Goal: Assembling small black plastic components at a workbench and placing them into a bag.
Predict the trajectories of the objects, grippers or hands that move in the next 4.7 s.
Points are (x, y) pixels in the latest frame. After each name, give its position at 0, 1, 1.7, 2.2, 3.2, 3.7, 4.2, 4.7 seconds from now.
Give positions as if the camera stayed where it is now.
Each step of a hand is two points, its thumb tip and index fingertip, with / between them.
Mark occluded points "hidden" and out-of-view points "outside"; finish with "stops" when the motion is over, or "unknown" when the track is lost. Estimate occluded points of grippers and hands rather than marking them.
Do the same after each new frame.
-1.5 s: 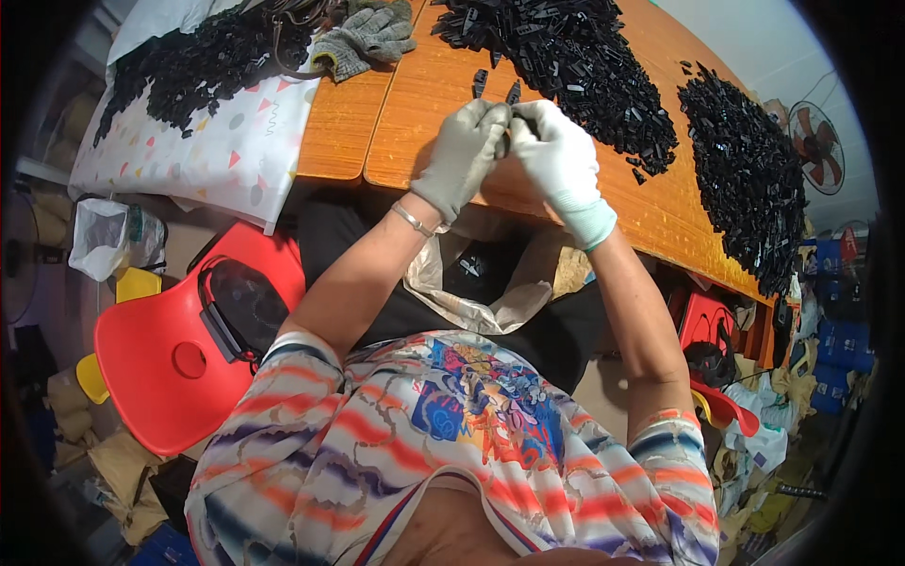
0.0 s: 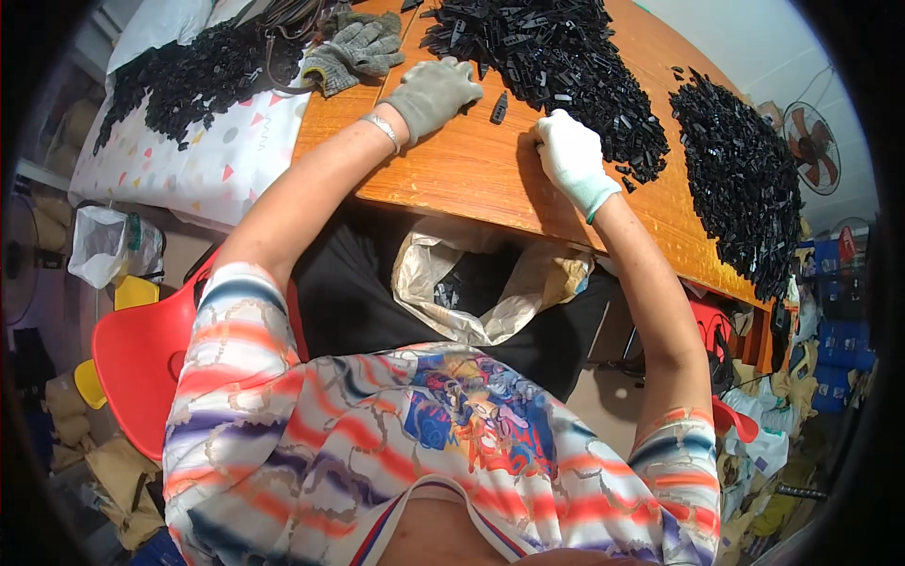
black tapered plastic piece: hidden (485, 110) (497, 117) (501, 123) (510, 120) hidden hidden hidden
left hand: (461, 92)/(470, 89) (482, 106)/(498, 114) (489, 122)/(499, 126) (496, 126)/(502, 135) (499, 123)/(504, 127) (492, 181)/(508, 176) (487, 141)/(491, 128) (504, 105)/(493, 99)
right hand: (546, 136)/(542, 133) (506, 124)/(512, 132) (514, 114)/(512, 107) (508, 121)/(514, 119) (532, 113)/(524, 119) (501, 181)/(499, 201) (548, 134)/(542, 130) (546, 135)/(542, 131)

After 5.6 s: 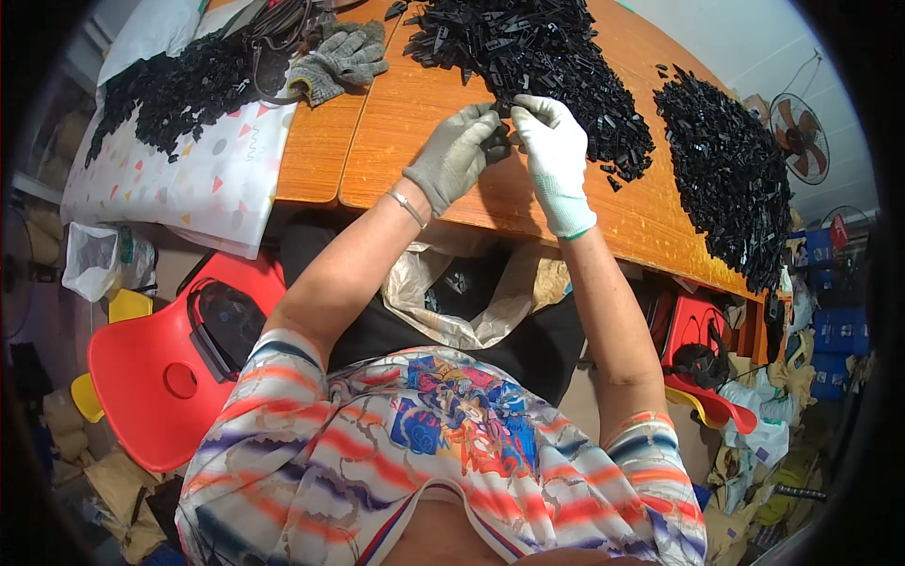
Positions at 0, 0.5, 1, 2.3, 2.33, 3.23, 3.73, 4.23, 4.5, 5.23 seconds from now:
left hand: (491, 109)/(505, 109) (496, 118)/(504, 121) (492, 124)/(496, 128) (513, 168)/(521, 169) (508, 176)/(516, 173) (471, 134)/(491, 113) (465, 133)/(483, 116) (448, 120)/(452, 109) (456, 122)/(455, 106) (446, 112)/(466, 112)
right hand: (516, 110)/(517, 103) (513, 114)/(517, 106) (503, 131)/(507, 122) (523, 169)/(514, 180) (519, 176)/(511, 189) (552, 142)/(550, 140) (524, 128)/(522, 122) (526, 134)/(525, 128) (514, 135)/(516, 125) (509, 128)/(505, 135)

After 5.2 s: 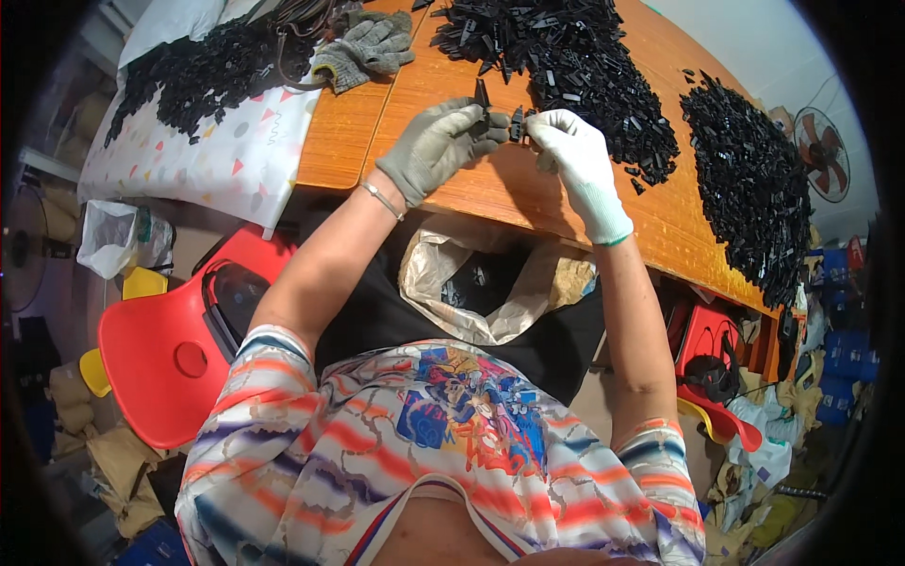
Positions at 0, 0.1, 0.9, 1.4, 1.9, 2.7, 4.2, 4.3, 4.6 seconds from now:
black tapered plastic piece: (481, 102) (482, 105) (503, 124) (508, 127) (504, 125) (501, 128) hidden hidden hidden
left hand: (470, 105)/(490, 106) (470, 107)/(495, 105) (505, 137)/(503, 135) (498, 137)/(513, 127) (497, 135)/(506, 135) (495, 134)/(503, 138) (501, 223)/(513, 204) (498, 236)/(509, 211) (479, 165)/(489, 150)
right hand: (533, 123)/(529, 131) (530, 119)/(522, 123) (529, 112)/(523, 103) (526, 117)/(521, 107) (525, 119)/(522, 107) (505, 131)/(508, 123) (522, 203)/(520, 214) (524, 208)/(524, 220) (554, 124)/(546, 119)

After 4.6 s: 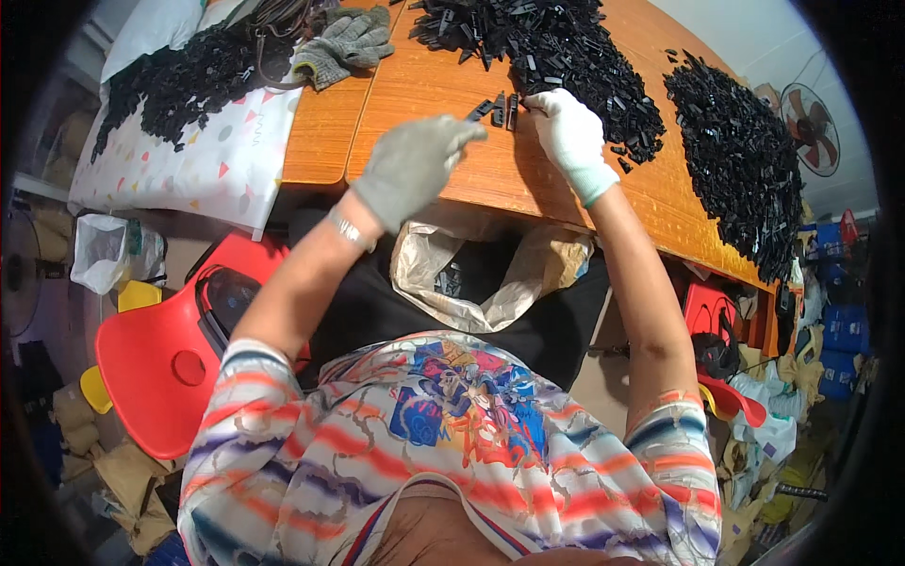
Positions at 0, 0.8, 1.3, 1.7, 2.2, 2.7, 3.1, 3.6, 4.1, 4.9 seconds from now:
left hand: (464, 152)/(473, 137) (465, 115)/(468, 101) (481, 121)/(482, 110) (483, 129)/(492, 124) (474, 121)/(495, 124) (479, 125)/(492, 133) (477, 127)/(489, 134) (478, 124)/(484, 135) (474, 113)/(479, 132) (498, 200)/(508, 187)
right hand: (537, 108)/(528, 103) (545, 101)/(535, 84) (530, 119)/(510, 110) (526, 115)/(517, 118) (519, 113)/(509, 108) (508, 112)/(505, 107) (502, 122)/(503, 113) (488, 130)/(497, 126) (484, 122)/(492, 126) (502, 181)/(500, 198)

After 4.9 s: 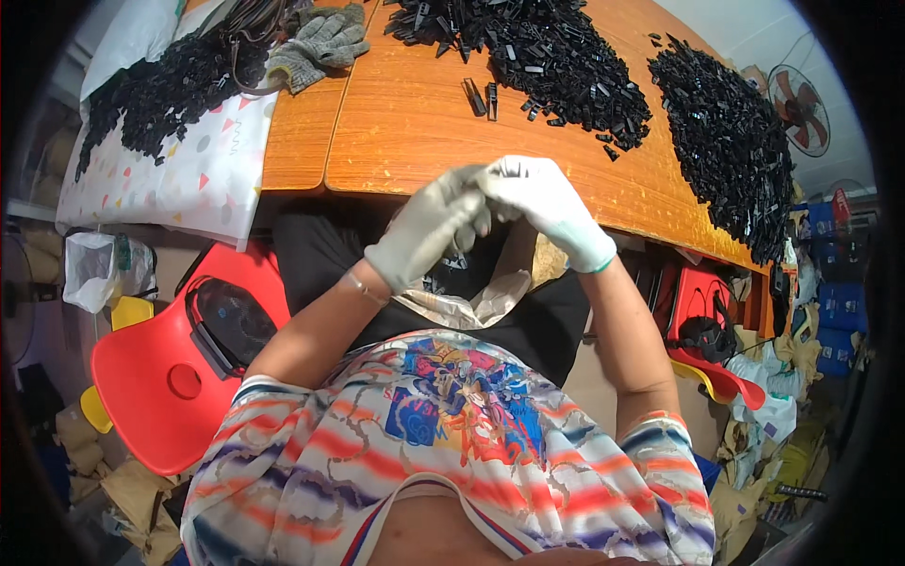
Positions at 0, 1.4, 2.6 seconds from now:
black tapered plastic piece: (474, 96) (467, 117) (484, 91)
left hand: (484, 195)/(495, 181) (457, 113)/(457, 103) (477, 94)/(489, 97)
right hand: (488, 175)/(486, 193) (526, 118)/(532, 124) (506, 84)/(505, 73)

